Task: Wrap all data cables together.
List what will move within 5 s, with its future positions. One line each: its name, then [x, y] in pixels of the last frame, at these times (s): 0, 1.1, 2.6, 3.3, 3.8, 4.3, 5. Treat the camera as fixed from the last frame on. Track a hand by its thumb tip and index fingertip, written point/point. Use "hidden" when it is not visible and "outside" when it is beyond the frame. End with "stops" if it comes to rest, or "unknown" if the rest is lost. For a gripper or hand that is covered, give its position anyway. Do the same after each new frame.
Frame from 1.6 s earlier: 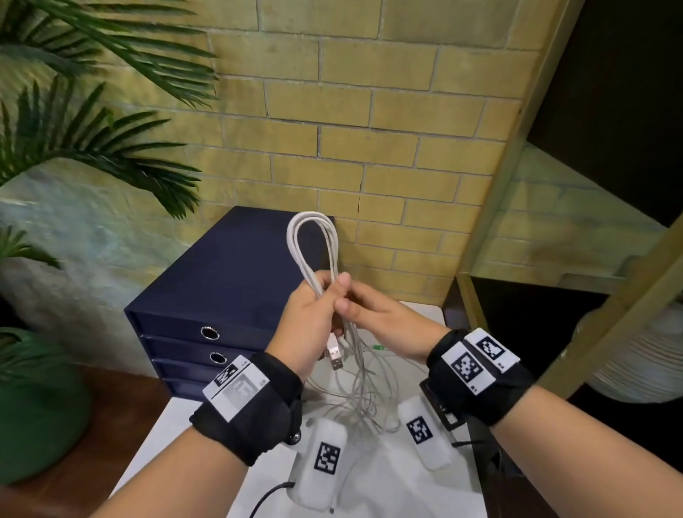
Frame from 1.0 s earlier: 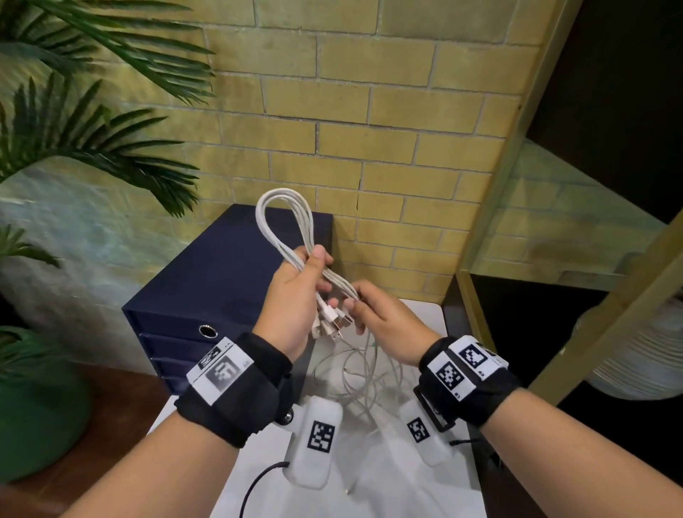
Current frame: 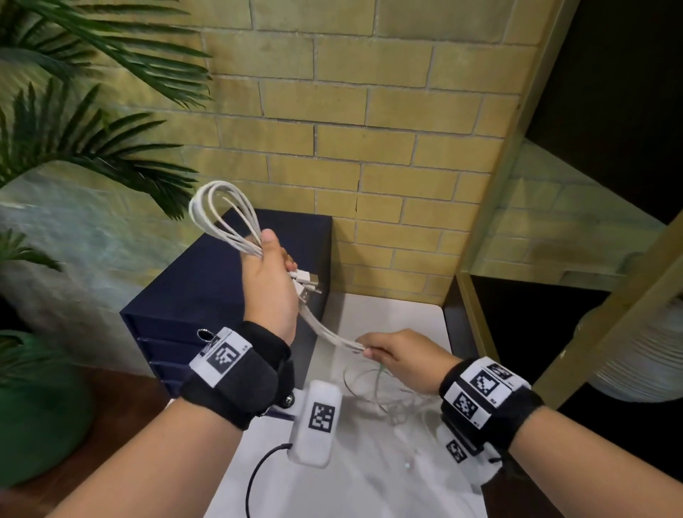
bundle of white data cables: [254, 246] [342, 309] [357, 291] [369, 292] [343, 256] [330, 247] [325, 249]
left hand: [264, 229]/[276, 243] [370, 328]/[363, 303] [363, 289]/[355, 321] [388, 304]/[382, 325] [372, 237]/[364, 283] [349, 227]/[361, 250] [345, 228]/[352, 249]
right hand: [363, 349]/[355, 350] [333, 298]/[348, 290] [369, 209]/[375, 225] [381, 199]/[368, 229] [352, 298]/[350, 294] [365, 290]/[360, 291] [366, 289]/[363, 310]

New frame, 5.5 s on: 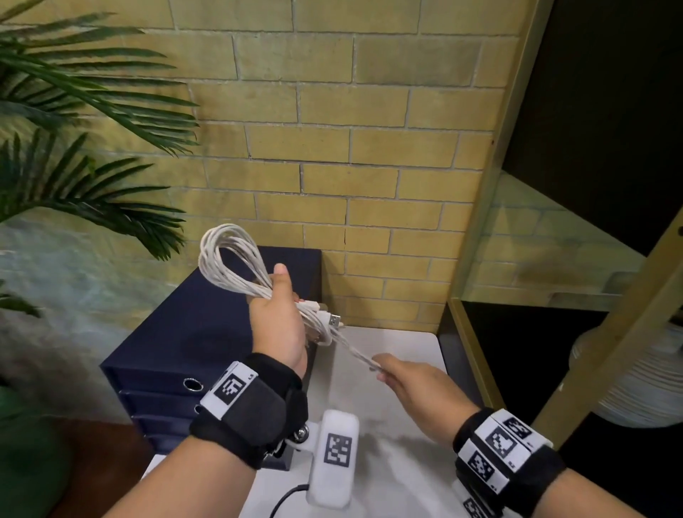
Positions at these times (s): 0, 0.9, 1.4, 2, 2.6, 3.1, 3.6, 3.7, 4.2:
bundle of white data cables: [261, 288] [339, 338] [350, 344] [346, 354] [349, 381] [356, 387] [360, 384] [359, 383] [347, 366]
left hand: [279, 263]/[281, 278] [355, 325]/[356, 352] [382, 368]/[383, 361] [383, 353]/[378, 367] [371, 388]/[354, 403] [380, 390]/[368, 404] [387, 387]/[371, 408] [383, 387]/[367, 407] [375, 359]/[366, 385]
right hand: [377, 372]/[373, 371] [338, 380]/[373, 344] [354, 357]/[371, 341] [361, 335]/[366, 337] [380, 315]/[349, 323] [394, 332]/[380, 336] [386, 335]/[379, 330] [384, 345]/[377, 336] [367, 346]/[363, 312]

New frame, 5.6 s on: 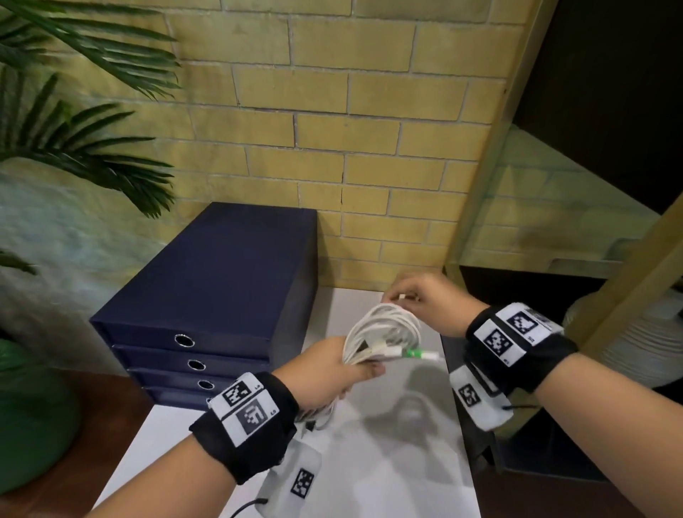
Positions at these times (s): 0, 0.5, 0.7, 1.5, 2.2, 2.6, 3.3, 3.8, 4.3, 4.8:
bundle of white data cables: [357, 352] [355, 326] [354, 330] [345, 342] [347, 357] [340, 352] [355, 355] [355, 360] [331, 348] [321, 348]
left hand: [386, 367]/[373, 373] [383, 327]/[375, 347] [385, 335]/[383, 341] [377, 350]/[345, 373] [381, 369]/[353, 386] [374, 354]/[353, 379] [393, 371]/[376, 380] [390, 373]/[384, 379] [356, 317]/[366, 311] [333, 320]/[335, 326]
right hand: [386, 304]/[379, 310] [380, 332]/[359, 317] [367, 308]/[357, 290] [382, 276]/[355, 308] [374, 318]/[364, 310] [382, 336]/[357, 325] [375, 281]/[342, 301] [337, 307]/[345, 317] [303, 346]/[316, 297] [329, 370]/[321, 363]

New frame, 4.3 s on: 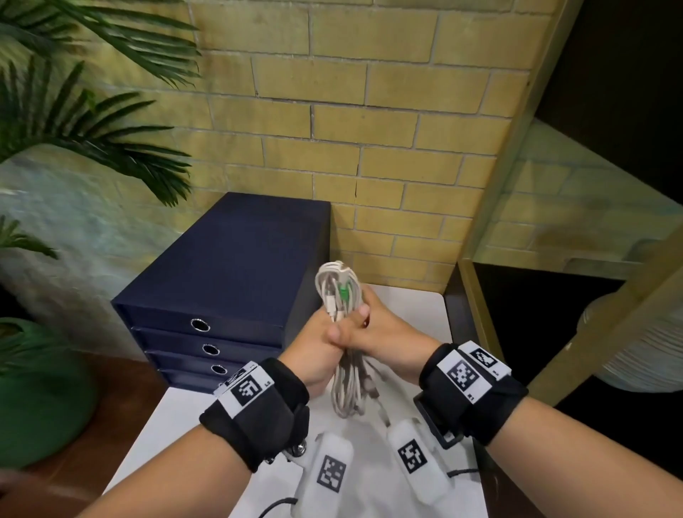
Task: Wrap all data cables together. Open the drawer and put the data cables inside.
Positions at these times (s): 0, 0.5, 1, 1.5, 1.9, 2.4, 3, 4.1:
bundle of white data cables: [345, 336] [334, 336] [343, 366] [299, 380] [215, 391] [159, 403] [166, 402] [140, 377]
navy drawer with ring pull: [211, 349] [211, 349] [211, 349] [211, 349] [211, 349] [208, 350] [173, 369] [157, 423]
left hand: [370, 306]/[380, 302] [348, 309]/[349, 316] [366, 387]/[351, 332] [315, 402]/[306, 372] [211, 399]/[214, 390] [138, 412]/[136, 408] [131, 406]/[156, 353] [133, 388]/[137, 383]
right hand: [318, 332]/[331, 286] [342, 358]/[334, 351] [371, 371]/[367, 372] [314, 371]/[305, 374] [205, 414]/[208, 381] [157, 413]/[198, 350] [178, 369]/[195, 373] [146, 392]/[155, 361]

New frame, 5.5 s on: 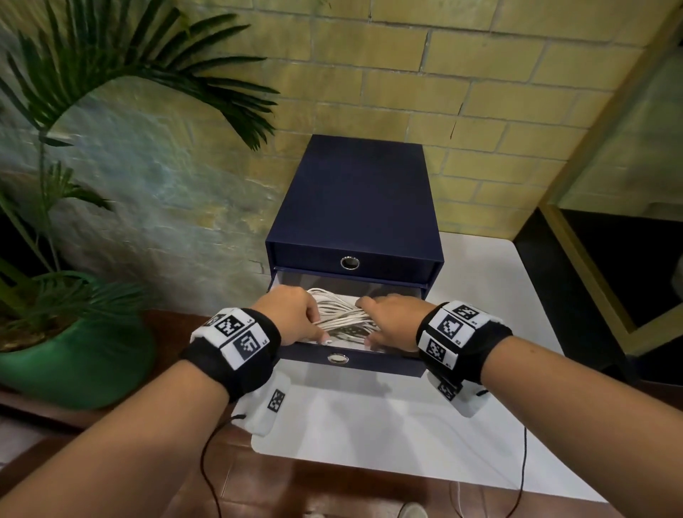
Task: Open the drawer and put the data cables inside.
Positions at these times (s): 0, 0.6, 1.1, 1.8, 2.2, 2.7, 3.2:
bundle of white data cables: [339, 314] [344, 315] [351, 323] [346, 320] [351, 317] stops
left hand: [327, 335]/[316, 325] [331, 340]/[335, 339] [348, 341]/[333, 323] [332, 342]/[318, 331] [337, 325]/[317, 314] [325, 306]/[312, 302] [319, 291]/[323, 296]
right hand: [363, 341]/[359, 304] [361, 338]/[358, 302] [355, 339]/[350, 313] [378, 339]/[372, 323] [394, 341]/[381, 320] [378, 310]/[374, 304] [384, 299]/[379, 308]

